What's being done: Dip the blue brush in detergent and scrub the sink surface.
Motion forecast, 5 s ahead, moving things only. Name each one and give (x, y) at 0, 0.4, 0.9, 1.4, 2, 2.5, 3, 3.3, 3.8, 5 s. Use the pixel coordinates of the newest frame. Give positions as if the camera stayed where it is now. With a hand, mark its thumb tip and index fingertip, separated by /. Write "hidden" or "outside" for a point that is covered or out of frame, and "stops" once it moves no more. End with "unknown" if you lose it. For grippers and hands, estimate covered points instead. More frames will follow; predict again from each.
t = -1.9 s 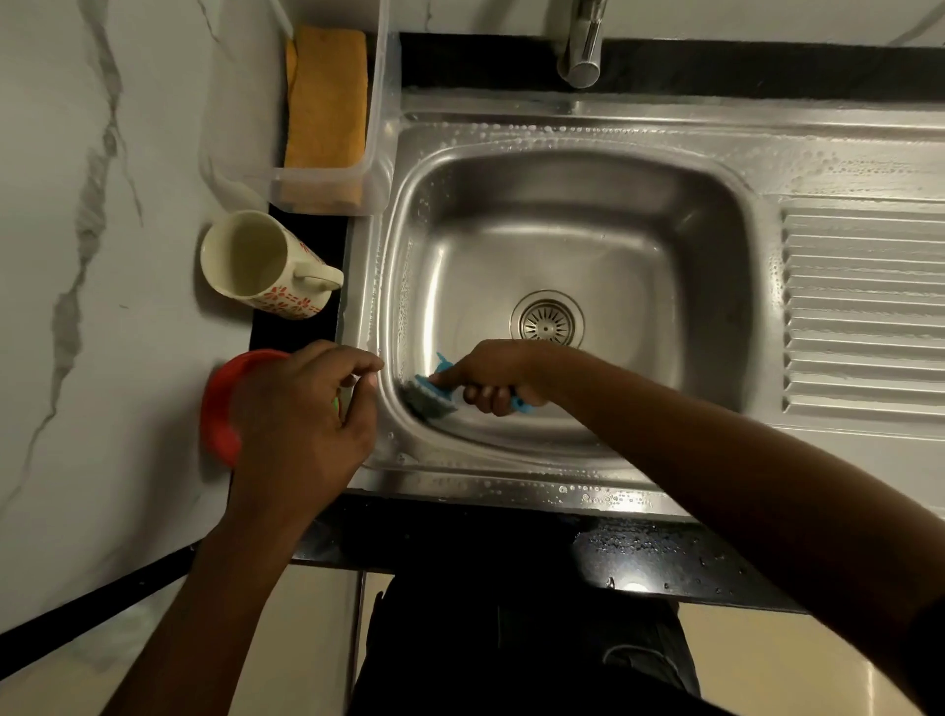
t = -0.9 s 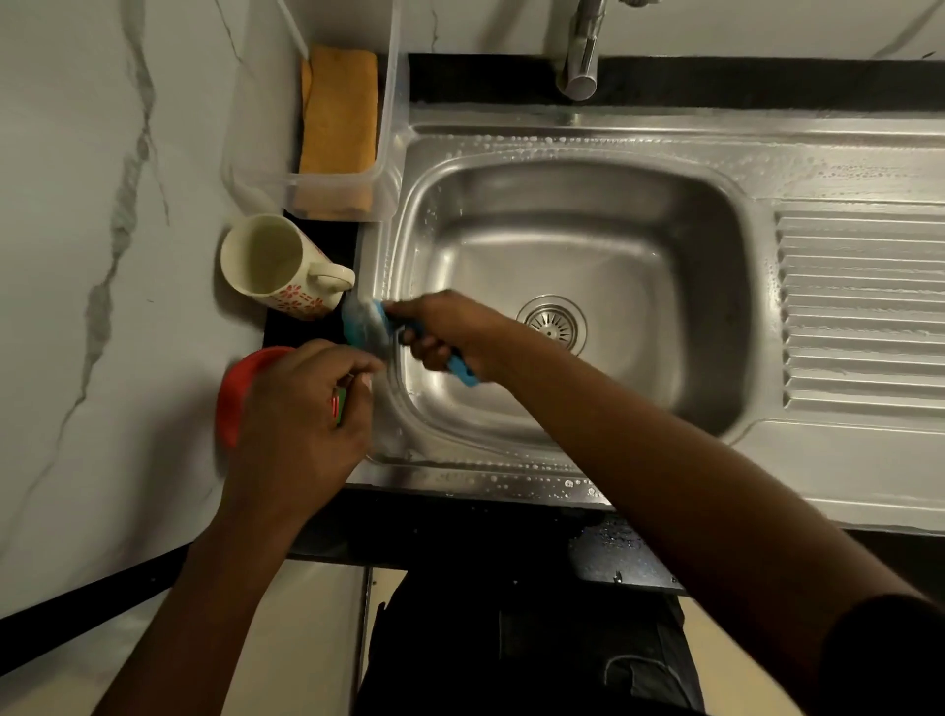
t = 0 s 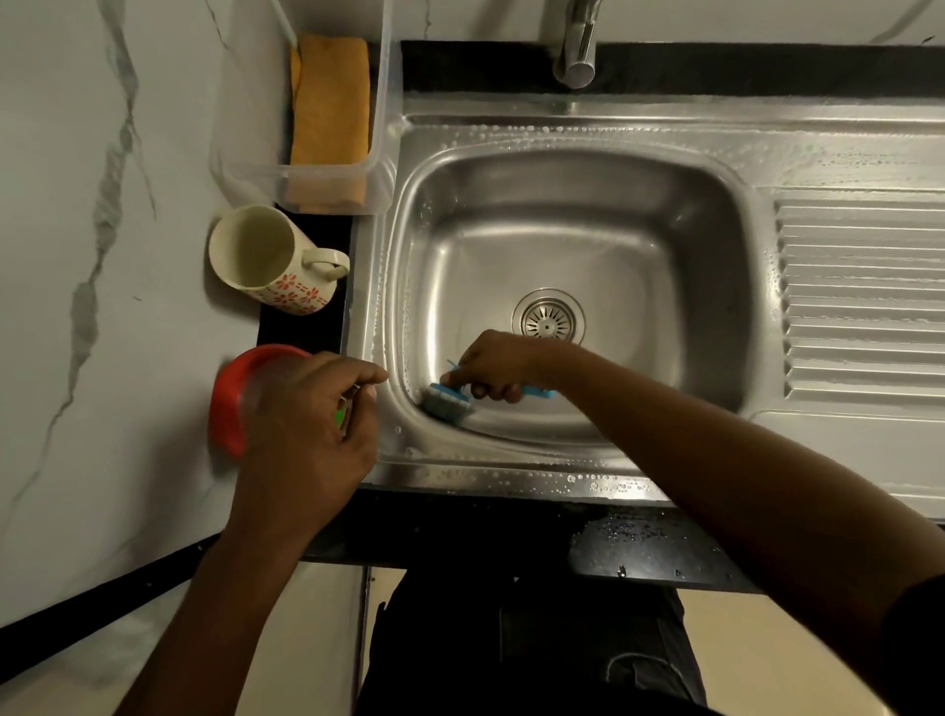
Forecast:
blue scrub brush: (449, 396) (447, 395) (425, 358) (243, 405) (251, 378) (559, 416) (596, 417) (449, 394) (460, 400) (532, 416)
left hand: (366, 389)/(382, 375) (358, 393)/(375, 380) (318, 421)/(329, 404) (255, 483)/(257, 496) (277, 474)/(275, 480) (404, 436)/(406, 437) (428, 423)/(429, 425) (434, 405)/(434, 406) (438, 392)/(434, 398) (450, 421)/(452, 420)
right hand: (450, 381)/(467, 392) (448, 382)/(469, 395) (423, 336)/(440, 346) (250, 402)/(226, 369) (259, 380)/(254, 352) (557, 401)/(580, 412) (586, 404)/(616, 398) (451, 382)/(475, 393) (462, 389)/(492, 401) (531, 407)/(552, 405)

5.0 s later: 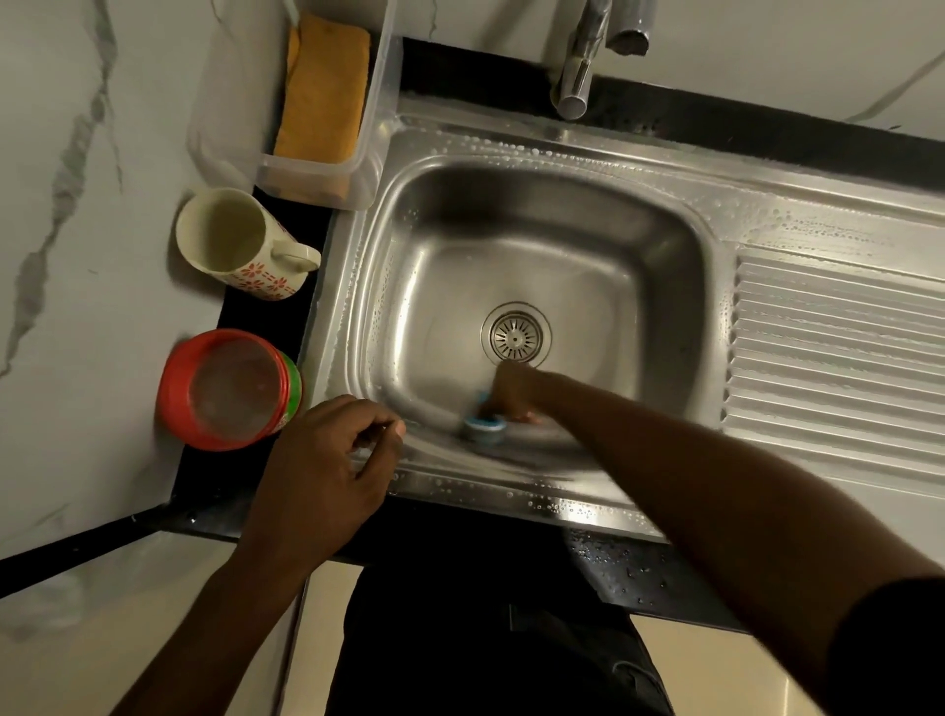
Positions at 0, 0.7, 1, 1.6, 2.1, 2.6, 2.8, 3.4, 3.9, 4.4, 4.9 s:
blue scrub brush: (486, 425) (523, 434) (618, 437) (627, 433) (663, 413) (633, 415) (673, 268) (680, 302) (686, 333) (676, 406) (636, 427)
left hand: (396, 430)/(399, 429) (431, 434)/(431, 436) (444, 434)/(442, 439) (479, 464)/(477, 464) (517, 466)/(516, 470) (510, 462)/(506, 472) (508, 469)/(505, 474) (499, 487)/(496, 492) (518, 481)/(515, 492) (536, 489)/(533, 495) (525, 488)/(521, 493)
right hand: (486, 417)/(507, 417) (520, 423)/(544, 426) (610, 429)/(643, 419) (612, 427)/(633, 413) (645, 408)/(666, 384) (630, 415)/(635, 393) (632, 308)/(619, 297) (635, 309)/(621, 305) (681, 336)/(684, 310) (673, 411)/(663, 372) (639, 426)/(626, 390)

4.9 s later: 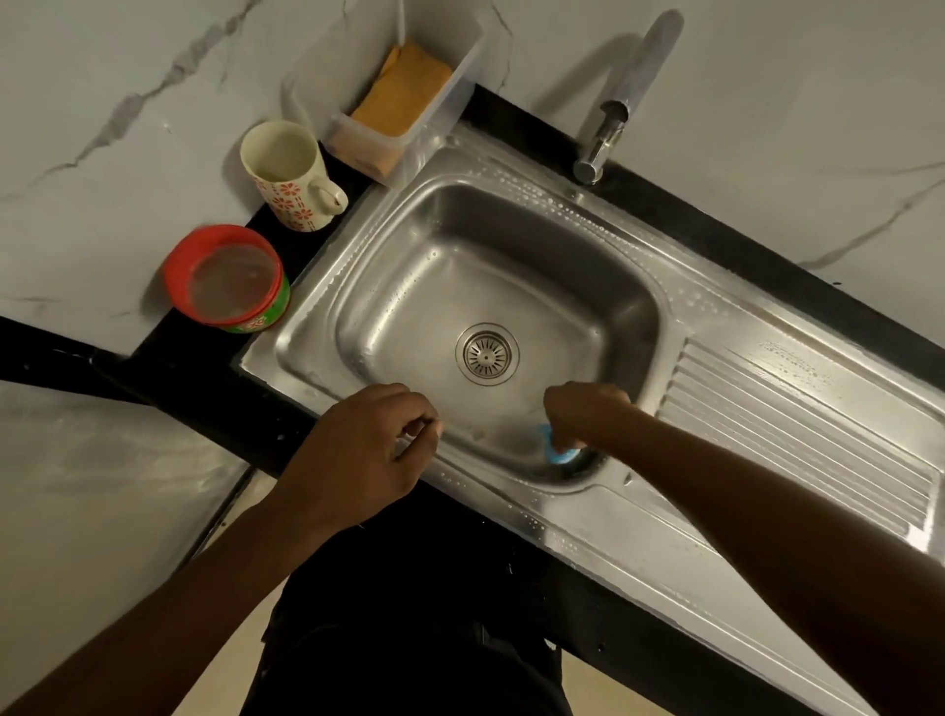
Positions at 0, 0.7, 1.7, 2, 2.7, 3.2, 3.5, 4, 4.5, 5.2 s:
blue scrub brush: (560, 450) (537, 454) (271, 248) (189, 270) (233, 252) (552, 299) (600, 281) (501, 211) (468, 186) (445, 212)
left hand: (439, 426)/(434, 434) (404, 410)/(401, 417) (321, 374)/(317, 386) (294, 365)/(272, 371) (300, 363)/(295, 378) (387, 359)/(385, 370) (423, 340)/(418, 347) (400, 339)/(403, 345) (397, 339)/(396, 348) (381, 341)/(384, 349)
right hand: (562, 449)/(562, 417) (541, 442)/(541, 423) (270, 257)/(277, 223) (193, 268)/(195, 238) (235, 263)/(240, 226) (545, 297)/(565, 298) (598, 290)/(583, 288) (515, 206)/(499, 218) (508, 201)/(493, 214) (441, 226)/(433, 216)

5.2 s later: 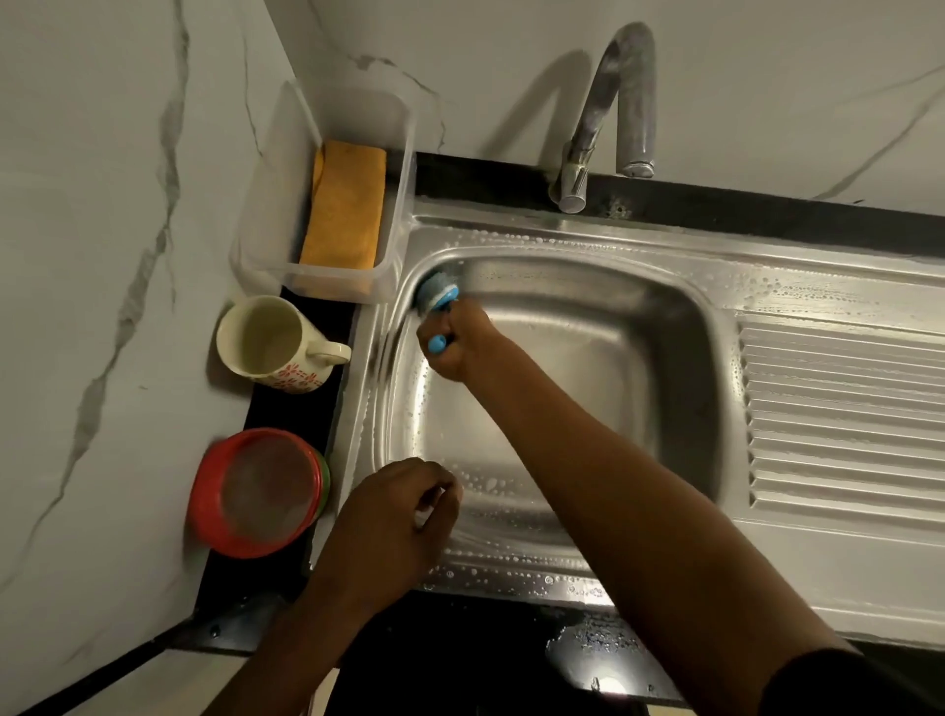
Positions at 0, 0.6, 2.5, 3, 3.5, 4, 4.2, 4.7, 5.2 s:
blue scrub brush: (442, 300) (440, 306) (634, 322) (633, 322) (647, 339) (631, 346) (653, 438) (613, 338) (511, 319)
left hand: (455, 488)/(461, 494) (474, 462)/(477, 464) (479, 461)/(481, 468) (477, 472)/(479, 479) (530, 520)/(533, 518) (558, 531)/(562, 534) (554, 528)/(560, 534) (537, 517)/(542, 522) (495, 464)/(500, 469)
right hand: (442, 315)/(432, 311) (435, 311)/(426, 319) (603, 325)/(604, 333) (629, 325)/(622, 334) (669, 337)/(668, 324) (653, 337)/(652, 334) (656, 424)/(641, 410) (619, 352)/(635, 342) (501, 329)/(503, 330)

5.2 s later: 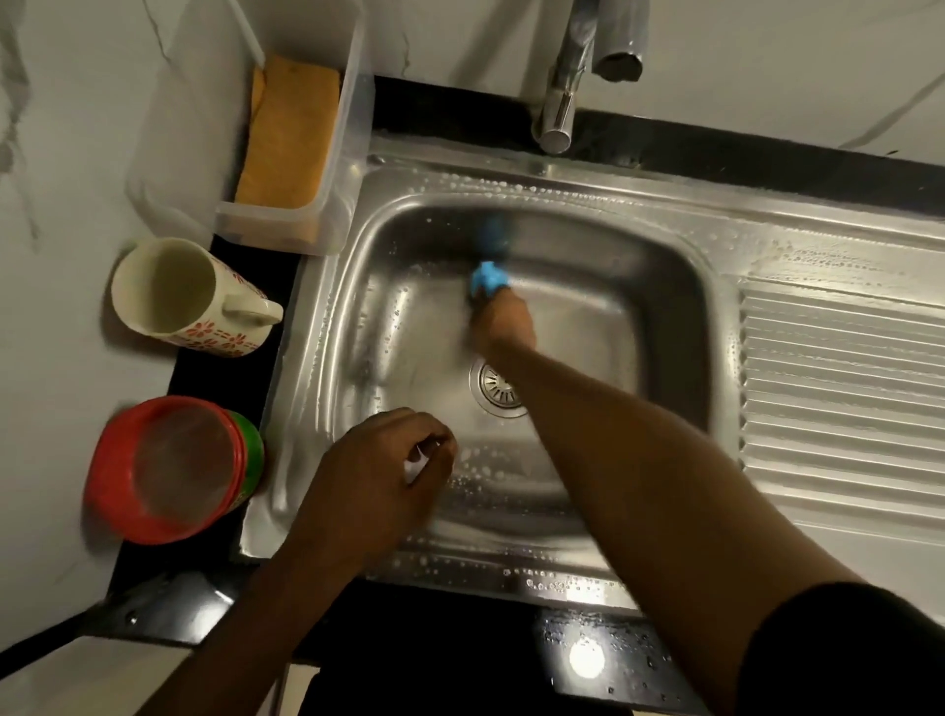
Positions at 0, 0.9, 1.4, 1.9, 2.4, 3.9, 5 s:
blue scrub brush: (489, 281) (447, 286) (490, 278) (555, 302) (440, 361) (455, 359) (534, 472)
left hand: (448, 444)/(453, 449) (430, 437)/(437, 444) (425, 427)/(431, 432) (426, 445)/(428, 451) (419, 447)/(420, 455) (384, 455)/(389, 460) (426, 452)/(428, 462)
right hand: (476, 291)/(481, 292) (454, 315)/(451, 300) (481, 295)/(487, 286) (552, 323)/(555, 324) (446, 374)/(460, 370) (455, 372)/(469, 371) (550, 491)/(556, 482)

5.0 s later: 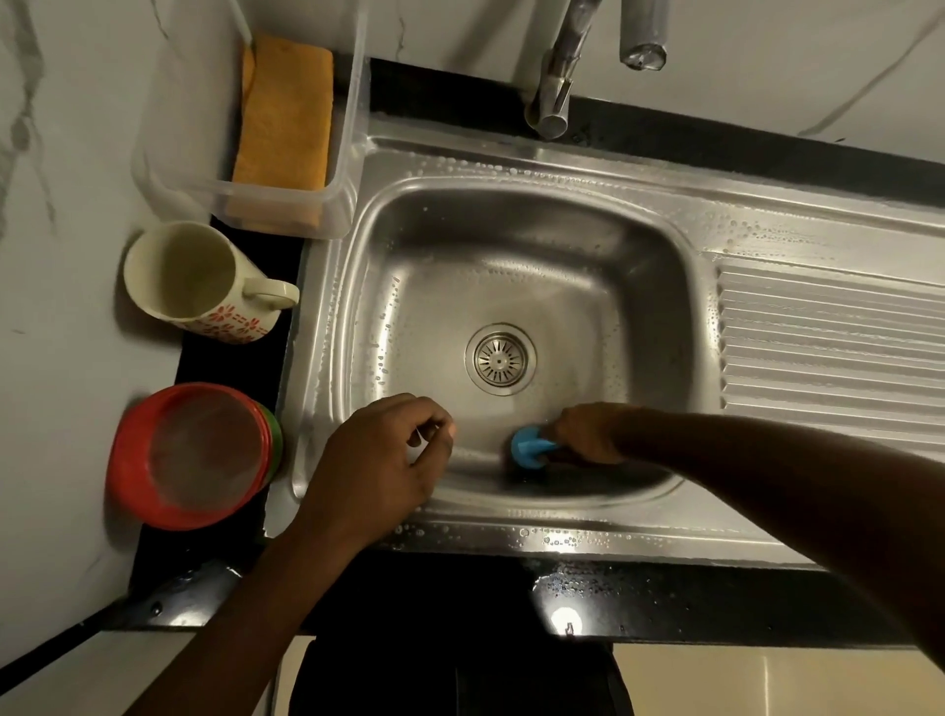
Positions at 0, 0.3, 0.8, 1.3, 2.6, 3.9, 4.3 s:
blue scrub brush: (533, 446) (570, 318) (579, 352) (594, 381) (589, 398) hidden (598, 294)
left hand: (448, 427)/(451, 435) (446, 422)/(449, 431) (470, 421)/(470, 429) (469, 431)/(466, 440) (498, 420)/(495, 426) (463, 403)/(468, 411) (463, 395)/(466, 403)
right hand: (551, 462)/(554, 454) (563, 327)/(575, 329) (572, 368)/(581, 366) (587, 386)/(592, 400) (579, 421)/(584, 418) unknown

